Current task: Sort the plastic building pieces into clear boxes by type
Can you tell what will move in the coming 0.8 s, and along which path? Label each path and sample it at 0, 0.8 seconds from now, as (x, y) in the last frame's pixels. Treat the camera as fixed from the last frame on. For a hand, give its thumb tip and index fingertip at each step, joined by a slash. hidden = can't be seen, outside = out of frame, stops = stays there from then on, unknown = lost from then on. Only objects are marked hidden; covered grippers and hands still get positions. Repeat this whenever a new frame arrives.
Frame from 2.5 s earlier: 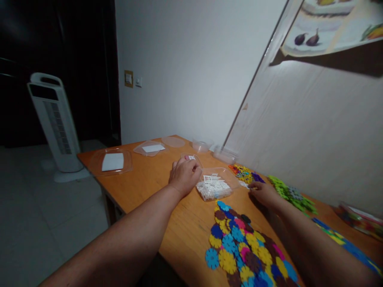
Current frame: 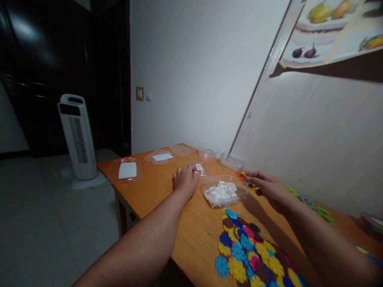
left hand: (196, 173)/(197, 172) (191, 180)/(191, 175)
right hand: (248, 179)/(246, 178) (238, 198)/(235, 196)

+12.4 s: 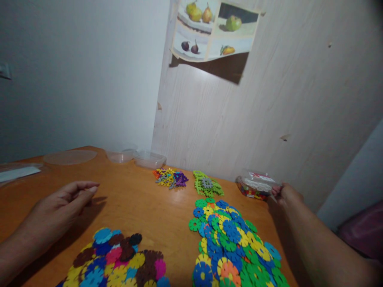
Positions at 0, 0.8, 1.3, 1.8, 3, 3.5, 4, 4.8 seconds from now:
clear rectangular box: (150, 159) (150, 159) (150, 159) (150, 159) (150, 159) (150, 159) (152, 161) (140, 157)
left hand: (97, 190)/(97, 188) (96, 188)/(95, 191) (92, 186)/(90, 195) (104, 188)/(101, 199) (117, 172)/(118, 177) (143, 164)/(146, 161) (150, 169)/(150, 164) (124, 160)/(130, 161)
right hand: (280, 180)/(278, 182) (290, 217)/(296, 221) (261, 215)/(264, 225) (154, 258)/(156, 257) (144, 280)/(150, 248) unknown

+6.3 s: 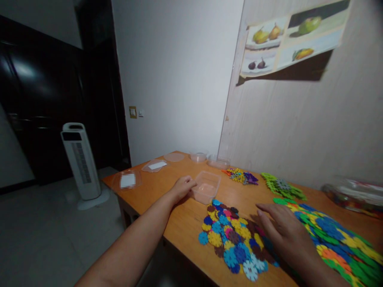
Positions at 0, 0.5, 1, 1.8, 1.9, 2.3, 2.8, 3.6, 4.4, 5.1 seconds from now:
black snowflake disc: (234, 210) (234, 210) (234, 210) (234, 210) (234, 210) (234, 210) (234, 209) hidden (209, 186) (201, 192)
left hand: (197, 183)/(192, 187) (189, 180)/(186, 182) (189, 176)/(187, 179) (189, 181)/(188, 182) stops
right hand: (261, 217)/(258, 209) (261, 216)/(258, 210) (262, 216)/(260, 208) (263, 213)/(260, 209) (260, 211)/(256, 208) (244, 211)/(239, 210) (242, 212)/(237, 212) unknown

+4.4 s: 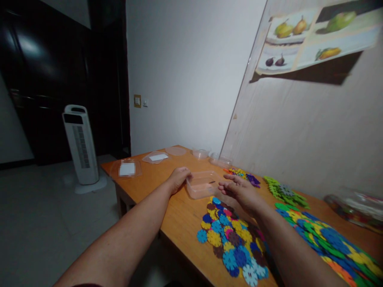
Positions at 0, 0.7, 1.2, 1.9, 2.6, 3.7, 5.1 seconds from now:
black snowflake disc: (211, 183) (202, 188) stops
brown snowflake disc: (225, 205) (225, 205) (231, 206) (206, 189) stops
light blue snowflake disc: (217, 200) (217, 200) (217, 200) (217, 200) (223, 197) (206, 184) (206, 184)
right hand: (225, 184)/(226, 179) (233, 211)/(237, 209) (232, 209)/(237, 208) (221, 200)/(219, 201) (226, 200)/(228, 202) (226, 196)/(230, 198) (229, 202)/(235, 203)

